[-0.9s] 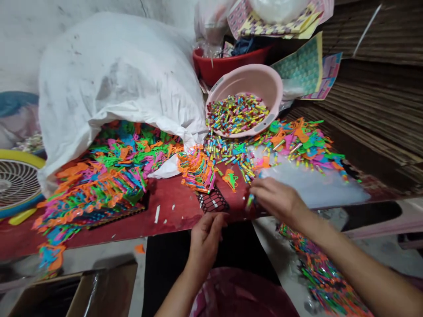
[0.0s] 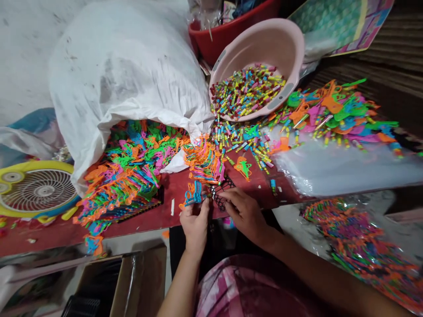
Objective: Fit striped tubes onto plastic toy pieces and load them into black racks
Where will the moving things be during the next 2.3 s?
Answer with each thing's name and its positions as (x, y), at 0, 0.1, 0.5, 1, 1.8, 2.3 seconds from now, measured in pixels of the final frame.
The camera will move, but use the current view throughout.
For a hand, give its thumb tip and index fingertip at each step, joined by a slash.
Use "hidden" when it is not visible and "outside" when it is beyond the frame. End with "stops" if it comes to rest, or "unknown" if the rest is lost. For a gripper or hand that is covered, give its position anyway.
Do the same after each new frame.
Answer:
bunch of blue and orange plastic toy pieces: (194, 195) (193, 195) (208, 216) (206, 209) (199, 196) (205, 187)
left hand: (208, 198)/(204, 195) (208, 199)/(205, 195) (215, 209)/(214, 205) (209, 205)/(208, 196) (204, 195)/(206, 189) (210, 191)/(208, 191)
right hand: (228, 201)/(218, 196) (228, 200)/(218, 195) (222, 219)/(206, 209) (217, 211)/(206, 202) (252, 175)/(247, 169) (235, 179)/(226, 172)

